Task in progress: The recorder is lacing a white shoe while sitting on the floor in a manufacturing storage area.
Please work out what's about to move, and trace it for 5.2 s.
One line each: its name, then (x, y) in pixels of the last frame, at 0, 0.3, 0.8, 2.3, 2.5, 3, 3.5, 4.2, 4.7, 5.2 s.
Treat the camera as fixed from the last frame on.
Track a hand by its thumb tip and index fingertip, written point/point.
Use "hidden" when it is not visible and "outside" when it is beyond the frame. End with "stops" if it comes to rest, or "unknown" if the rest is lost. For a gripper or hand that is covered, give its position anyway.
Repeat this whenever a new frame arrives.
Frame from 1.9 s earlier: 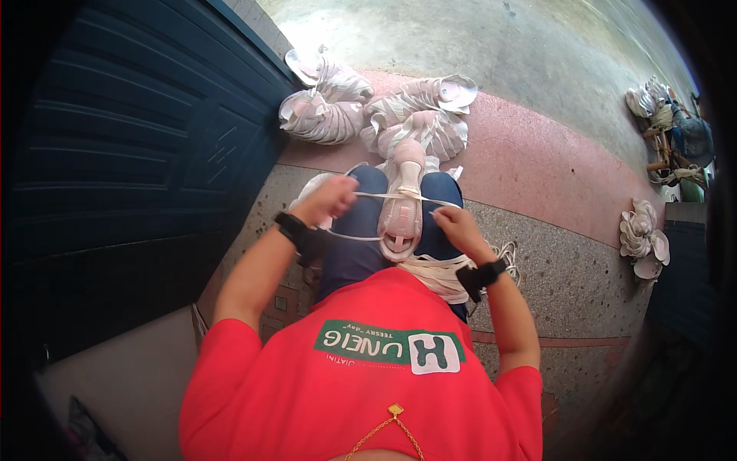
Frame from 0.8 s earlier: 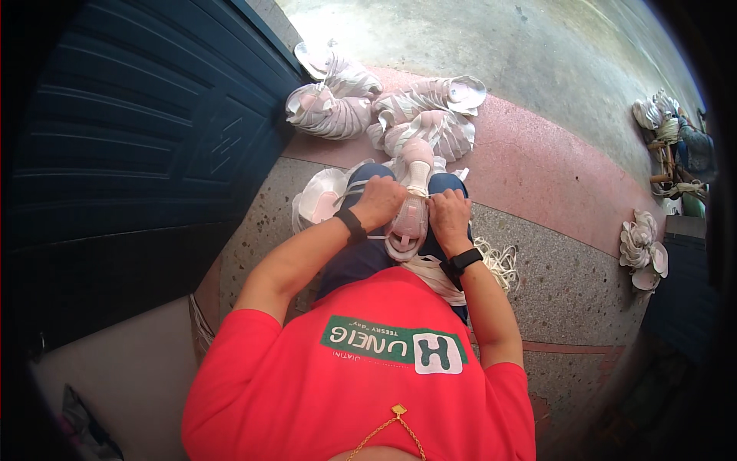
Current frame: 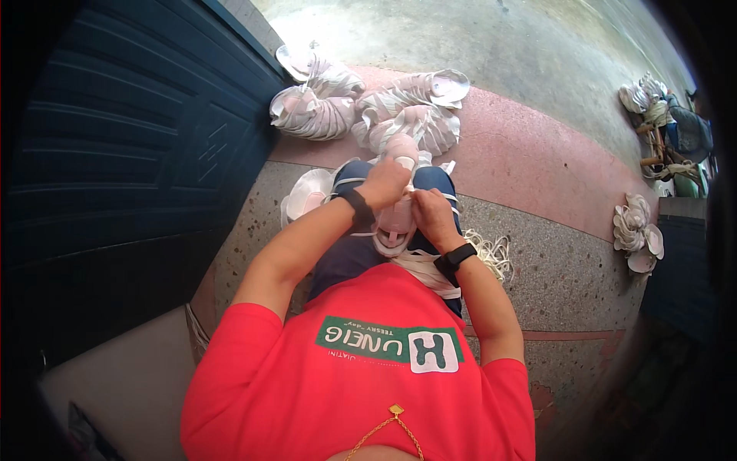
pink and white shoe upper: (397, 212) (396, 212) (396, 212) (387, 232) (387, 232) (387, 232) (392, 218) (392, 217) (394, 217) (399, 223)
white shoelace: (411, 190) (407, 187) (416, 198) (423, 177) (393, 194) (399, 193) stops
left hand: (403, 191)/(399, 185) (412, 180)/(409, 170) (404, 178)/(407, 170) (427, 214)/(436, 206) (251, 100)/(258, 103) (362, 179)/(369, 182) (371, 201)/(371, 205) (385, 198)/(377, 199) (376, 208)/(376, 205) (386, 205)/(388, 201)
right hand: (414, 204)/(414, 200) (413, 201)/(412, 198) (700, 246)/(701, 249) unknown

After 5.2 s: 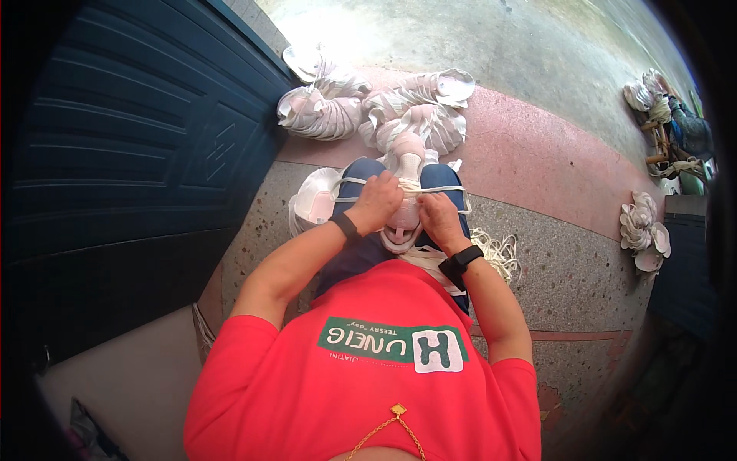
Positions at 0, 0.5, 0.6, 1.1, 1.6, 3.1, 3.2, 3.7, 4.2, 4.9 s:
left hand: (393, 202)/(395, 198) (401, 194)/(398, 189) (402, 203)/(399, 200) (396, 208)/(395, 206) (401, 205)/(405, 197) (425, 180)/(419, 184) (419, 174)/(413, 179) (413, 172)/(409, 173) (388, 212)/(392, 203) (372, 202)/(369, 199)

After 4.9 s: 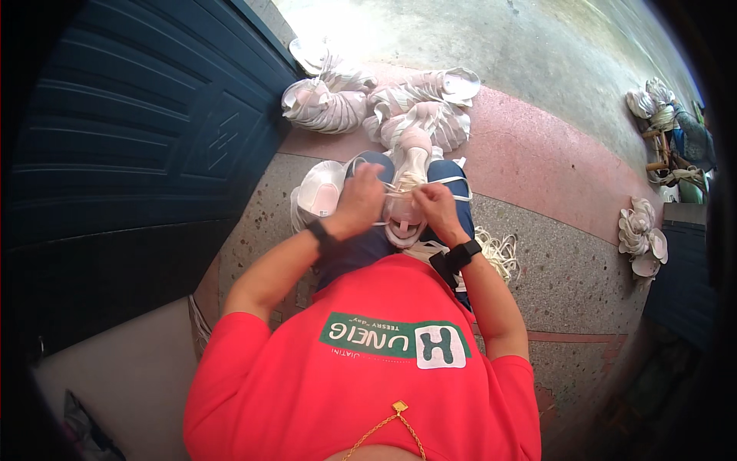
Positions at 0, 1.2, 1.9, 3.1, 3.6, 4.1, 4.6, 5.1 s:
left hand: (378, 195)/(374, 191) (397, 181)/(399, 179) (376, 194)/(377, 192) (222, 121)/(232, 128) (241, 128)/(249, 129) (384, 202)/(384, 204) (387, 199)/(386, 197) (395, 210)/(389, 201)
right hand: (416, 195)/(417, 194) (587, 243)/(583, 241) (452, 188)/(452, 186) (455, 189)/(452, 184) (602, 238)/(602, 231) (439, 216)/(437, 215) (433, 204)/(434, 204) (429, 210)/(435, 211)

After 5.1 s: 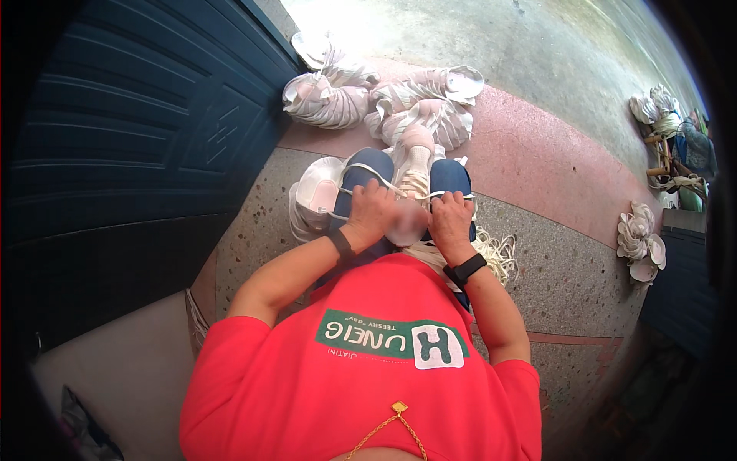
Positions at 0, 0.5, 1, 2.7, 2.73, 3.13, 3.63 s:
left hand: (395, 210)/(390, 200) (383, 187)/(394, 178) (385, 194)/(384, 195) (384, 190)/(384, 187) (384, 191)/(384, 189) (379, 180)/(380, 177) (410, 212)/(415, 209)
right hand: (430, 210)/(436, 211) (431, 210)/(430, 207) (490, 172)/(481, 168) (399, 205)/(405, 206) (399, 205)/(405, 205) (407, 203)/(409, 209) (586, 154)/(578, 183)

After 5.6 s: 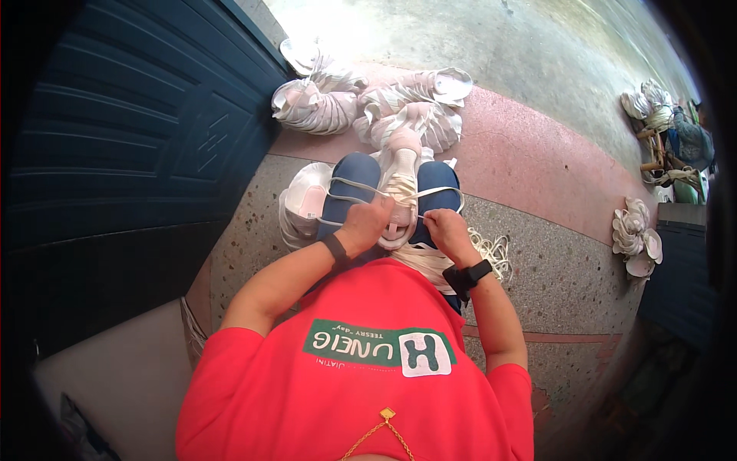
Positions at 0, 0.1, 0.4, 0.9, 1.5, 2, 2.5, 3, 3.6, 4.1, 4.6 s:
pink and white shoe upper: (309, 194) (309, 194) (309, 194) (309, 194) (309, 194) (309, 194) (316, 193) (275, 164) (382, 204) (398, 216) (391, 210)
left hand: (384, 214)/(381, 209) (384, 217)/(383, 211) (389, 216)/(390, 210) (410, 219)/(407, 219) (407, 152)/(405, 151) (378, 138)/(381, 138) (302, 185)/(297, 182) (260, 154)/(256, 157) (355, 204)/(349, 208) (367, 222)/(359, 223) (371, 226)/(364, 225)
right hand: (426, 221)/(427, 220) (426, 219)/(427, 219) (420, 218)/(422, 220) (423, 214)/(420, 203) (416, 248)/(423, 243) (472, 194)/(465, 189) (498, 162)/(499, 142) (293, 214)/(297, 197) (409, 209)/(403, 211) (539, 218)/(533, 218) (404, 247)/(417, 244)

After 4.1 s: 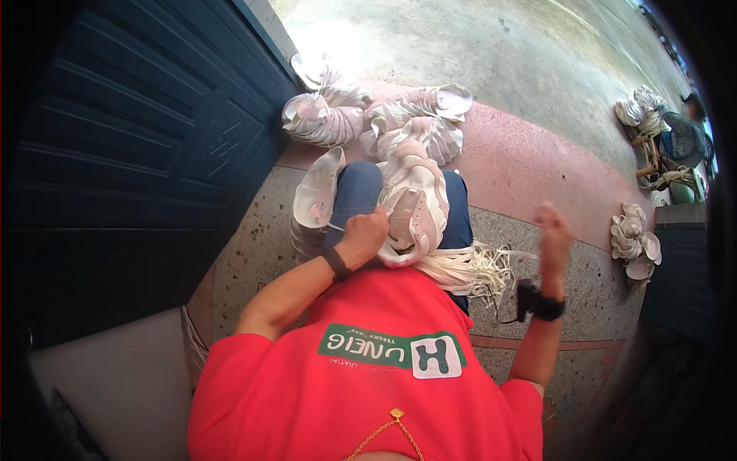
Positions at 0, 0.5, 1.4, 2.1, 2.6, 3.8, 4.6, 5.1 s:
stack of nested shoe uppers: (316, 207) (316, 207) (323, 206) (324, 200) (331, 176) (333, 182) stops
white shoelace: hidden hidden hidden hidden (447, 168) (424, 187) (424, 186) (418, 181)
left hand: (382, 221)/(375, 223) (387, 225)/(379, 225) (314, 208)/(304, 195) (292, 189)/(289, 187) (314, 171)/(313, 176) (418, 188)/(413, 186) (417, 186)/(412, 186) (415, 187)/(418, 173)
right hand: (542, 214)/(537, 214) (418, 245)/(430, 242) (414, 223)/(412, 205) (415, 208)/(413, 202) (448, 172)/(446, 173) (433, 191)/(433, 192) (429, 190)/(431, 192) (423, 191)/(419, 179)

